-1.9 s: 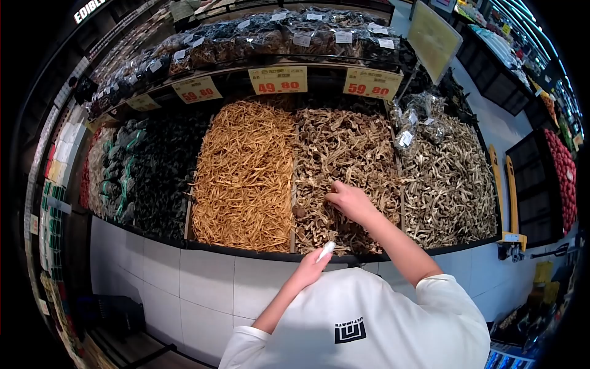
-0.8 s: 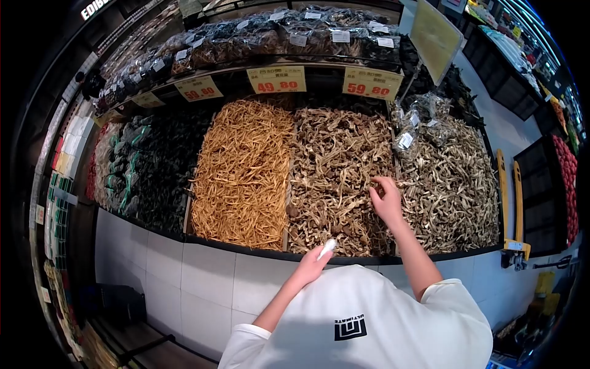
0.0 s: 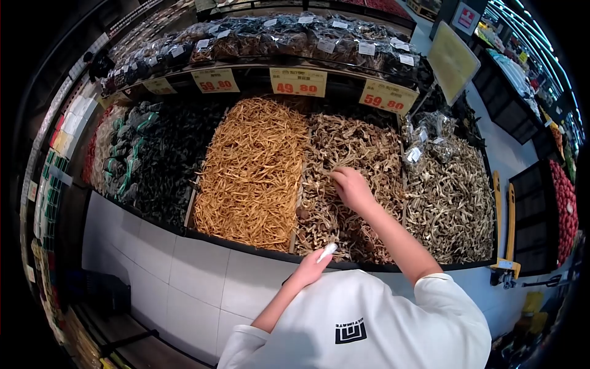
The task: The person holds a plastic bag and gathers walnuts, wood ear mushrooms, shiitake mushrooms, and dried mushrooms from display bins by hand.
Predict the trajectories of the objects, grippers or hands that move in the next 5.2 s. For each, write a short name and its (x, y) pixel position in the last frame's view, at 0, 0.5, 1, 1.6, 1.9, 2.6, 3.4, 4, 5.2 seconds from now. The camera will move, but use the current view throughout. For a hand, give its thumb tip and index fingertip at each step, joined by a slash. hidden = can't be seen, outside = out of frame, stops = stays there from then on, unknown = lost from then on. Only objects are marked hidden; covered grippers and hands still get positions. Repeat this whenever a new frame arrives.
small white handheld device: (327, 251) (324, 254) (330, 254) (336, 253) (335, 253) (333, 243) (344, 272) (344, 290) (210, 300)
long dried mushroom piece: hidden (352, 161) (382, 181) (373, 202) stops
left hand: (331, 255)/(330, 257) (327, 259)/(325, 259) (334, 259)/(331, 260) (340, 257)/(337, 260) (340, 258)/(336, 260) (333, 248)/(334, 258) (352, 273)/(348, 277) (341, 289)/(345, 297) (214, 303)/(217, 306)
right hand: (338, 183)/(333, 174) (351, 167)/(350, 162) (383, 187)/(386, 185) (377, 216)/(381, 201) (377, 220)/(383, 201) (353, 254)/(355, 246) (352, 265)/(354, 267) (346, 286)/(342, 282) (272, 241)/(289, 226)

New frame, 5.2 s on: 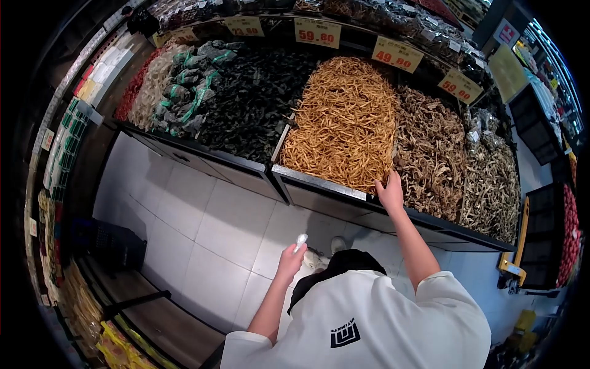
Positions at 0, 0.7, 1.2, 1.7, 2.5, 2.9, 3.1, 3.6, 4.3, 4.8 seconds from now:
small white handheld device: (301, 242) (320, 219) (344, 194) (349, 171) (345, 148) (347, 149) (346, 148) (345, 153) (337, 140) (342, 147)
left hand: (306, 245)/(306, 250) (325, 224)/(324, 229) (349, 198)/(347, 201) (353, 174)/(351, 179) (347, 152)/(344, 158) (349, 153)/(349, 156) (349, 152)/(347, 156) (346, 157)/(343, 163) (340, 144)/(338, 150) (345, 151)/(342, 157)
right hand: (377, 181)/(392, 170) (393, 178)/(398, 168) (396, 176)/(396, 173) (389, 154)/(389, 153) (399, 171)/(402, 175) (397, 165)/(395, 172) (398, 171)/(396, 177) (388, 130)/(396, 127) (403, 107)/(401, 104) (405, 101)/(409, 95)

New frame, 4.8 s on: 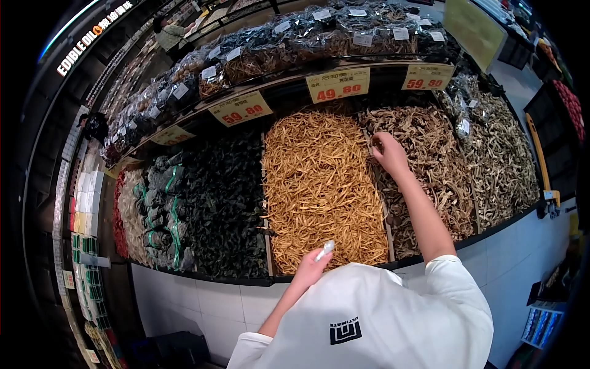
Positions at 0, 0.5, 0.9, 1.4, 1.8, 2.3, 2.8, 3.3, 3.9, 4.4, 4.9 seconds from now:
small white handheld device: (326, 249) (333, 252) (332, 256) (323, 257) (323, 255) (320, 261) (302, 269) (291, 265) (290, 265) (301, 257) (303, 249)
left hand: (330, 254)/(331, 257) (337, 257)/(337, 261) (337, 263)/(337, 266) (328, 262)/(329, 264) (328, 261)/(329, 264) (324, 267)/(327, 279) (307, 272)/(307, 266) (291, 270)/(296, 272) (292, 268)/(297, 271) (304, 260)/(307, 262) (306, 253)/(310, 256)
right hand: (374, 150)/(376, 140) (395, 154)/(399, 144) (400, 162)/(400, 151) (378, 176)/(375, 173) (441, 152)/(448, 142) (324, 264)/(320, 253) (300, 265)/(311, 267) (319, 229)/(322, 227) (371, 169)/(367, 145) (369, 166)/(363, 153) (364, 171)/(366, 164)

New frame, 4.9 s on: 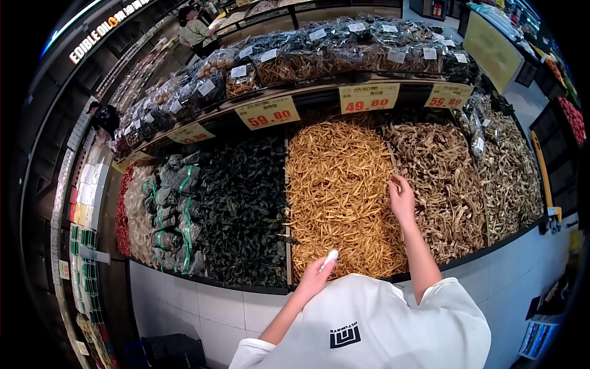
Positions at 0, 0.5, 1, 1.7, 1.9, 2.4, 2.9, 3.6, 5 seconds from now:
small white handheld device: (330, 258) (329, 263) (328, 269) (301, 283) (295, 280) (298, 270) (310, 267) (313, 270) (311, 272)
dark dried seaweed piece: (289, 240) (289, 240) (289, 240) (288, 240) (286, 237) (264, 192) hidden hidden hidden
golden dried daylily strand: hidden hidden hidden hidden hidden (262, 223) (280, 216) (289, 219) hidden
left hand: (333, 262)/(336, 265) (347, 262)/(350, 274) (326, 275)/(330, 279) (302, 287)/(306, 288) (296, 285)/(301, 285) (298, 274)/(304, 274) (310, 271)/(315, 270) (312, 275)/(317, 274) (309, 277)/(315, 277)
right hand: (392, 183)/(393, 176) (343, 252)/(347, 255) (330, 256)/(333, 264) (290, 248)/(290, 239) (286, 245)/(286, 235) (253, 202)/(255, 193) (288, 228)/(290, 224) (292, 221)/(294, 215) (327, 213)/(328, 207)

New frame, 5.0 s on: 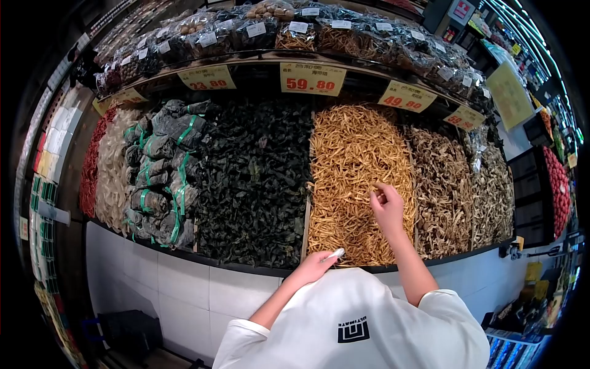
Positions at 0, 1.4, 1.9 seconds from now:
small white handheld device: (336, 254) (337, 270) (339, 272)
left hand: (337, 258)/(338, 260) (336, 274)/(335, 281) (339, 275)/(337, 282)
right hand: (373, 193)/(375, 187) (325, 199)/(329, 195) (384, 218)/(389, 209)

